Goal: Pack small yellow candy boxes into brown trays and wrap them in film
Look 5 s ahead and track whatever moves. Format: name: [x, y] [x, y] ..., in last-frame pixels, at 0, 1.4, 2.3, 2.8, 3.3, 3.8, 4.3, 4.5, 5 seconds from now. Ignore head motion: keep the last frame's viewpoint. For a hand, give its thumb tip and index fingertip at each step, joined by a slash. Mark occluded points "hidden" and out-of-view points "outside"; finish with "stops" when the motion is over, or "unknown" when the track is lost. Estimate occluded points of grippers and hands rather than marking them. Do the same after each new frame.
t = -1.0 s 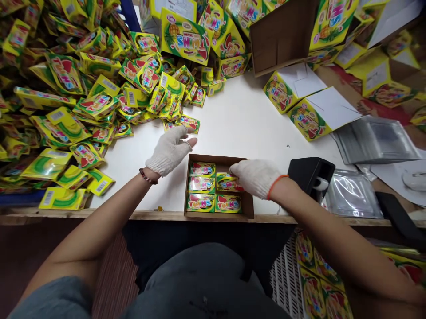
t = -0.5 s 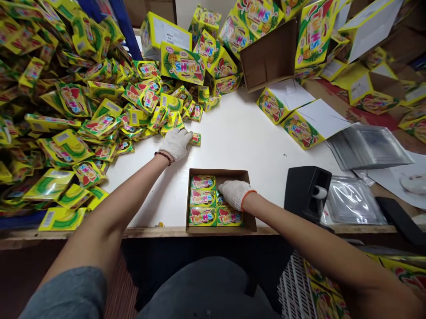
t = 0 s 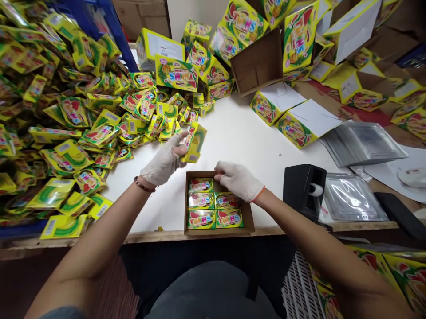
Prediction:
small yellow candy box: [194, 144] [223, 185] stops
small yellow candy box: hidden [167, 153] [167, 153] [167, 153] [167, 153] [167, 153] [153, 213] [152, 214] [191, 210]
small yellow candy box: hidden hidden hidden hidden [158, 186] [147, 170] [214, 209] [201, 220] [202, 220]
left hand: [191, 149]/[193, 134] [212, 208]/[211, 203] [182, 122]/[179, 118] [181, 163]/[181, 147] [156, 199]/[151, 184] [140, 177]/[146, 169] [163, 205]/[153, 194] [159, 222]/[141, 205] [175, 223]/[182, 203]
right hand: [214, 177]/[211, 175] [234, 187]/[228, 188] [239, 181]/[231, 180] [239, 180]/[231, 178] [239, 175]/[237, 170] [213, 201]/[192, 192] [216, 202]/[210, 199] [204, 214]/[201, 216] [198, 204]/[192, 197]

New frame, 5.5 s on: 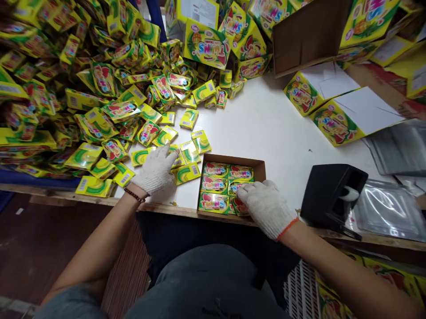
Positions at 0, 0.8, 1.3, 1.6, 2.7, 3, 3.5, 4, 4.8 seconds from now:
small yellow candy box: [186, 173] [193, 176] [222, 182] [214, 182] stops
small yellow candy box: [176, 157] [174, 155] hidden hidden [178, 159] [183, 155] [230, 199] [228, 174] [225, 167]
small yellow candy box: [190, 152] [190, 152] [189, 154] [191, 155] [240, 184] stops
left hand: [167, 171]/[178, 154] [190, 167]/[202, 169] [187, 165]/[186, 152] [192, 167]/[190, 143] [180, 170]/[178, 150] [188, 166]/[182, 142] [221, 215]/[233, 192] [229, 205]/[224, 152] [206, 145]/[206, 137]
right hand: [250, 200]/[242, 198] [238, 200]/[232, 195] [231, 181]/[229, 173] [220, 183]/[220, 183] [244, 179]/[240, 178] [247, 177]/[243, 177] [246, 178]/[241, 175] [241, 172]/[225, 158] [239, 167]/[231, 168]

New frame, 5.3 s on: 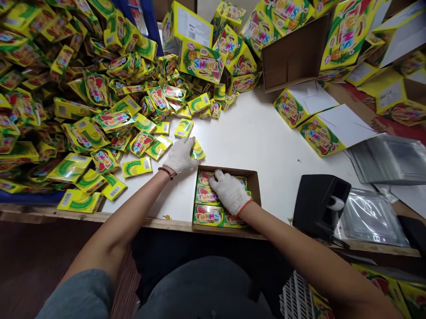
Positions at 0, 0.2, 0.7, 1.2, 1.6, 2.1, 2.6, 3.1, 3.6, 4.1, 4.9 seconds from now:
small yellow candy box: [197, 151] [191, 147] [234, 174] [232, 184] hidden hidden hidden hidden hidden hidden hidden
small yellow candy box: [140, 144] [140, 144] [140, 144] [140, 144] [140, 144] [166, 149] [203, 176] [212, 198] [208, 218] stops
small yellow candy box: [137, 167] [137, 167] [137, 167] [137, 167] [137, 167] [137, 167] [137, 167] [137, 167] [142, 171] [166, 189] [237, 218]
left hand: [198, 159]/[194, 141] [197, 163]/[189, 130] [222, 172]/[221, 156] [224, 205]/[220, 196] [195, 160]/[194, 157] [174, 152]/[171, 149] [203, 175]/[203, 173] [222, 208]/[218, 200] [154, 178]/[141, 163] [163, 197]/[166, 184] [171, 157]/[157, 149]
right hand: [218, 185]/[212, 181] [215, 182]/[207, 179] [249, 176]/[237, 176] [242, 184]/[238, 181] [234, 184]/[228, 174] [236, 188]/[228, 177] [238, 195]/[227, 184] [235, 186]/[223, 175] [221, 210]/[221, 217] [220, 212]/[217, 215] [251, 215]/[247, 212]

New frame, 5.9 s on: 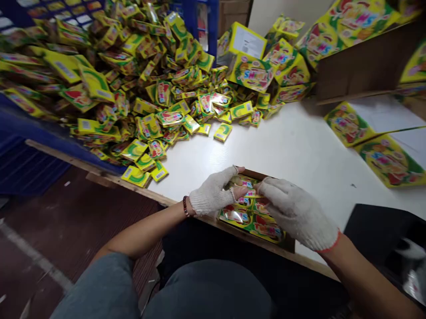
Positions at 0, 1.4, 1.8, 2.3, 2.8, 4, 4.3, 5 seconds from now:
small yellow candy box: [156, 150] [235, 170] [276, 194] [266, 204] stops
small yellow candy box: [158, 172] [158, 172] [158, 172] [171, 167] [252, 169] [238, 178] hidden hidden
small yellow candy box: hidden hidden hidden hidden hidden [181, 149] [241, 180] [273, 183]
left hand: [246, 192]/[246, 170] [225, 168]/[221, 160] [228, 178]/[228, 167] [180, 177]/[175, 172] [239, 169]/[231, 174] [182, 151]/[177, 150] [233, 180]/[235, 175] [265, 195]/[271, 187]
right hand: [266, 198]/[255, 196] [255, 184]/[247, 186] [274, 189]/[268, 189] [266, 201]/[258, 190] [262, 171]/[257, 166] [244, 186]/[237, 186] unknown

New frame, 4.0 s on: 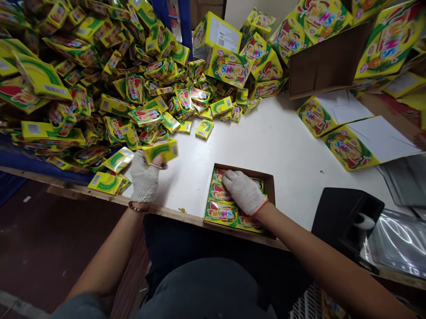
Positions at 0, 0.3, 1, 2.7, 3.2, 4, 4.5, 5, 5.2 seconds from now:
small yellow candy box: [161, 152] [225, 180] [256, 179] [254, 186] stops
small yellow candy box: [204, 129] [204, 129] [204, 129] [204, 123] [194, 139] [215, 171] [232, 179] [228, 193] [222, 193]
small yellow candy box: hidden hidden hidden hidden [223, 113] [224, 212] [220, 214] stops
small yellow candy box: [148, 152] [148, 152] [148, 152] [148, 152] [148, 152] [148, 152] [148, 152] [148, 152] [156, 156]
left hand: [162, 155]/[157, 153] [217, 181]/[218, 176] [249, 191]/[254, 183] [205, 131]/[200, 120] [190, 138]/[195, 137] [212, 173]/[217, 173] [229, 184]/[226, 180] [183, 168]/[179, 163] [167, 162]/[156, 156]

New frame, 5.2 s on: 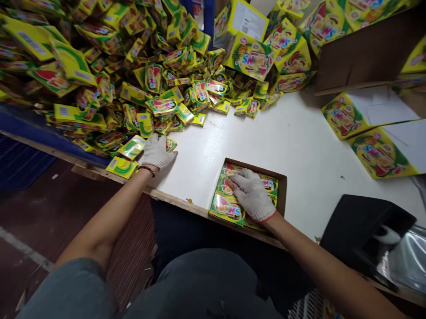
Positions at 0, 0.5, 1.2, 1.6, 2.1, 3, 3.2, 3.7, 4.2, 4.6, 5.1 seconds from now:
small yellow candy box: [168, 144] [192, 151] [244, 170] [239, 170] [234, 169] [234, 169] [234, 169] [234, 169] [234, 169] hidden hidden
small yellow candy box: hidden hidden hidden hidden hidden hidden [165, 115] [260, 189] [257, 194] [263, 195] [263, 195]
small yellow candy box: hidden hidden hidden hidden hidden hidden hidden hidden hidden [268, 165] [259, 177]
left hand: [178, 152]/[168, 145] [200, 163]/[188, 140] [235, 162]/[239, 164] [230, 170]/[234, 161] [197, 140]/[193, 120] [174, 126]/[172, 104] [174, 123]/[164, 114] [252, 191]/[255, 174] unknown
right hand: [229, 182]/[227, 185] [239, 181]/[236, 177] [255, 170]/[252, 163] [251, 178]/[243, 171] [230, 194]/[245, 171] [270, 214]/[260, 210] [255, 209]/[253, 209] [270, 180]/[263, 174] [261, 192]/[260, 192] [276, 171]/[271, 156] [270, 171]/[266, 174]

